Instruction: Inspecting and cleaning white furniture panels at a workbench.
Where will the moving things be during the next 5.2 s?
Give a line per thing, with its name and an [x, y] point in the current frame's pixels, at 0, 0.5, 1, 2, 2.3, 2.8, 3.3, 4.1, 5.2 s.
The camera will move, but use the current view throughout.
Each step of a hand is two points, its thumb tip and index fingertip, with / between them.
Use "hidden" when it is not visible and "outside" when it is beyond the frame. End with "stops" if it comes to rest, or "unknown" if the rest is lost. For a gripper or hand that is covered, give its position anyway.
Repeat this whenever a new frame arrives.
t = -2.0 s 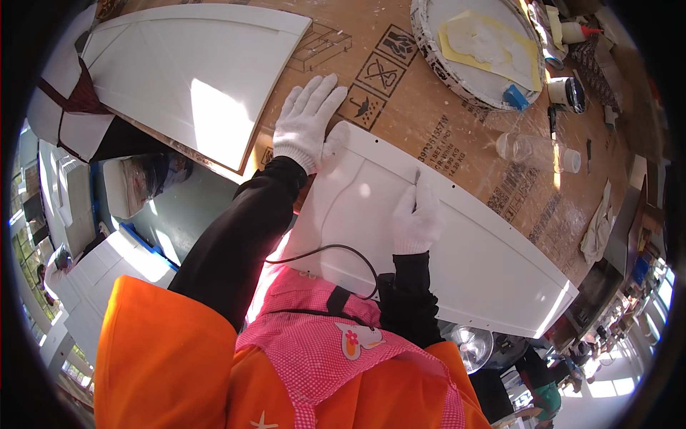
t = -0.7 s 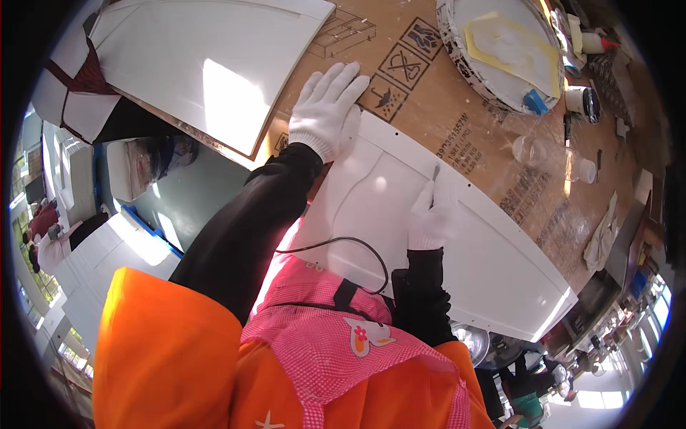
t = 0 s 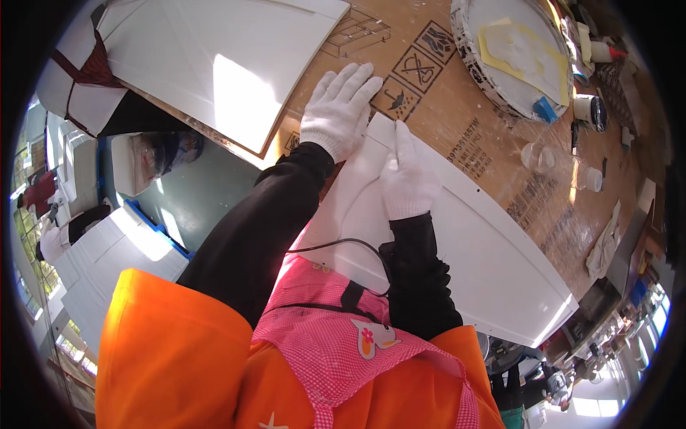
small metal scraper blade: [394, 129] [401, 135] [397, 131] [399, 122] [388, 111] [514, 226] [445, 166] [510, 211] hidden
left hand: [365, 104]/[376, 80] [367, 106]/[376, 80] [366, 106]/[378, 81] [368, 105]/[378, 80] [370, 105]/[382, 80] [363, 102]/[377, 78] [363, 100]/[376, 76] [342, 95]/[358, 72] unknown
right hand: [404, 154]/[411, 124] [405, 158]/[403, 127] [404, 152]/[398, 126] [397, 129]/[402, 113] [388, 122]/[396, 106] [512, 230]/[522, 222] [455, 180]/[464, 165] [517, 225]/[525, 218] [577, 301]/[579, 299]

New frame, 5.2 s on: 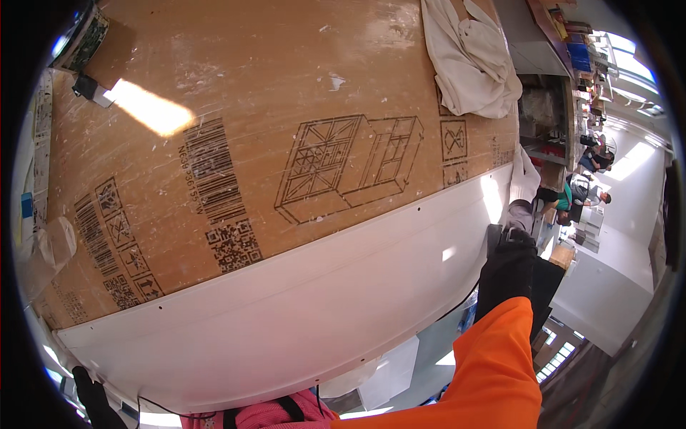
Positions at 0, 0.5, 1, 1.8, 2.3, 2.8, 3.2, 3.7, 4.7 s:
small metal scraper blade: hidden [530, 155] [411, 180] [82, 323] [81, 329] [84, 324] [88, 336] [89, 338] [84, 327]
right hand: [518, 152]/[519, 144] [528, 158]/[532, 150] [417, 200]/[421, 177] [92, 330]/[77, 320] [93, 336]/[77, 329] [102, 335]/[79, 324] [100, 341]/[81, 334] [101, 343]/[82, 333] [100, 337]/[81, 330]

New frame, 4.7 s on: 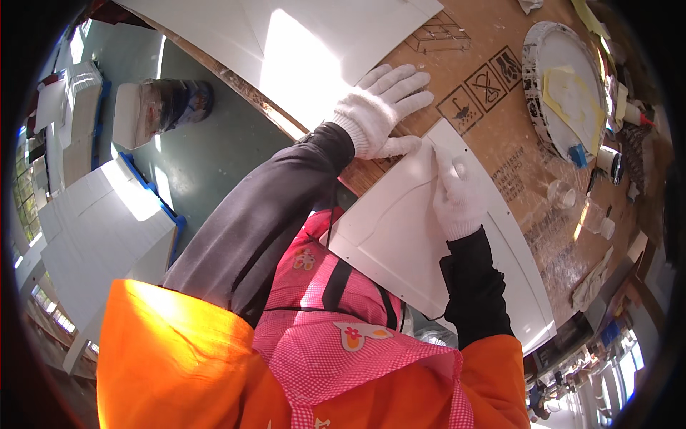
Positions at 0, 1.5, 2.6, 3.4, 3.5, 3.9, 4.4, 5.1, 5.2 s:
small metal scraper blade: [433, 151] hidden [437, 154] [428, 142] [484, 121] [487, 118] [459, 114] hidden hidden
left hand: [413, 141]/[429, 94] [404, 122]/[427, 96] [405, 121]/[428, 95] [397, 116]/[427, 94] [396, 115]/[427, 93] [397, 114]/[428, 95] [401, 109]/[428, 93] [410, 114]/[426, 90] [411, 117]/[425, 87]
right hand: [443, 184]/[434, 150] [381, 220]/[367, 194] [441, 179]/[436, 156] [440, 161]/[439, 137] [481, 138]/[486, 118] [475, 132]/[483, 114] [453, 136]/[454, 114] [360, 235]/[342, 217] [369, 229]/[352, 211]

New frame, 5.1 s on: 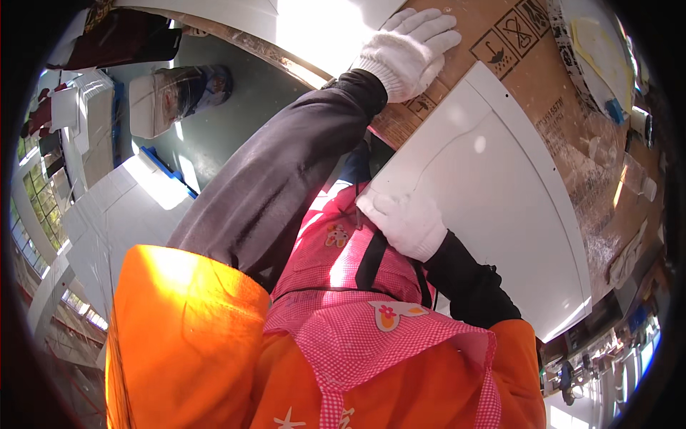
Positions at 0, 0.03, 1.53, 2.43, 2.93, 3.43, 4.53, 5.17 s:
small metal scraper blade: hidden hidden [490, 104] [392, 203] [376, 195] hidden [376, 194] [371, 188]
left hand: [440, 61]/[454, 35] [441, 64]/[452, 32] [446, 80]/[453, 35] [445, 116]/[482, 81] [442, 116]/[480, 78] stops
right hand: [397, 194]/[377, 175] [407, 187]/[388, 167] [481, 142]/[476, 110] [384, 213]/[396, 196] [370, 206]/[384, 193] [362, 202]/[376, 187] [365, 201]/[379, 187] [363, 196]/[378, 180]

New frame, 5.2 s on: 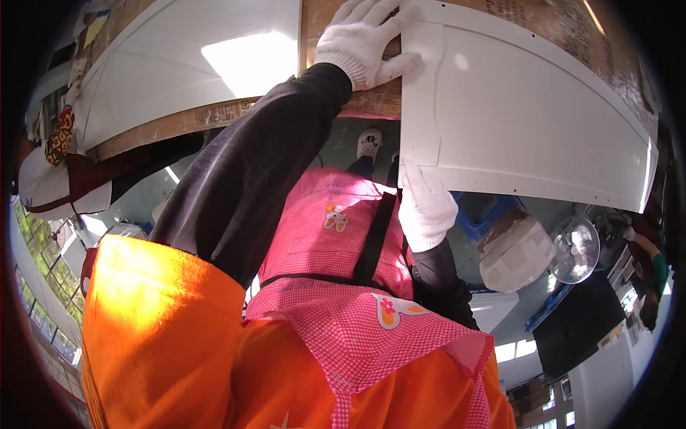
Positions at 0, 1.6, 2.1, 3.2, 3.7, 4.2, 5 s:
small metal scraper blade: [405, 168] [418, 152] hidden hidden hidden hidden [508, 184]
right hand: [403, 181]/[406, 157] [429, 167]/[412, 150] [423, 183]/[406, 170] [422, 170]/[403, 159] [429, 195]/[416, 174] [415, 192]/[411, 176] [501, 189]/[509, 178]

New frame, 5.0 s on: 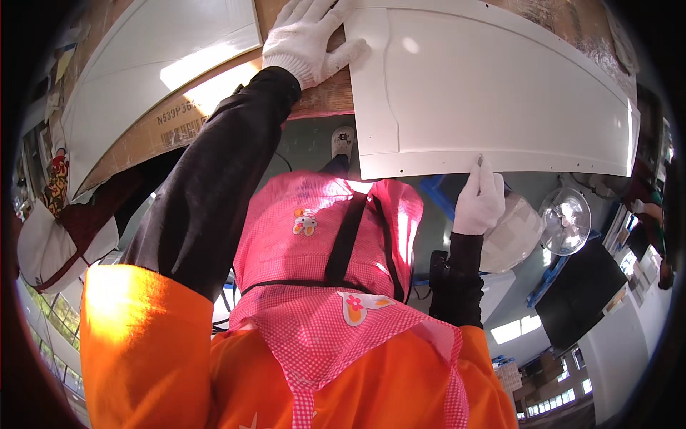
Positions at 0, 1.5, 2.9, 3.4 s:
small metal scraper blade: [480, 162] [501, 158] [489, 160] hidden
right hand: [474, 168]/[481, 156] [499, 164]/[507, 154] [484, 167]/[493, 156] [442, 177]/[449, 156]

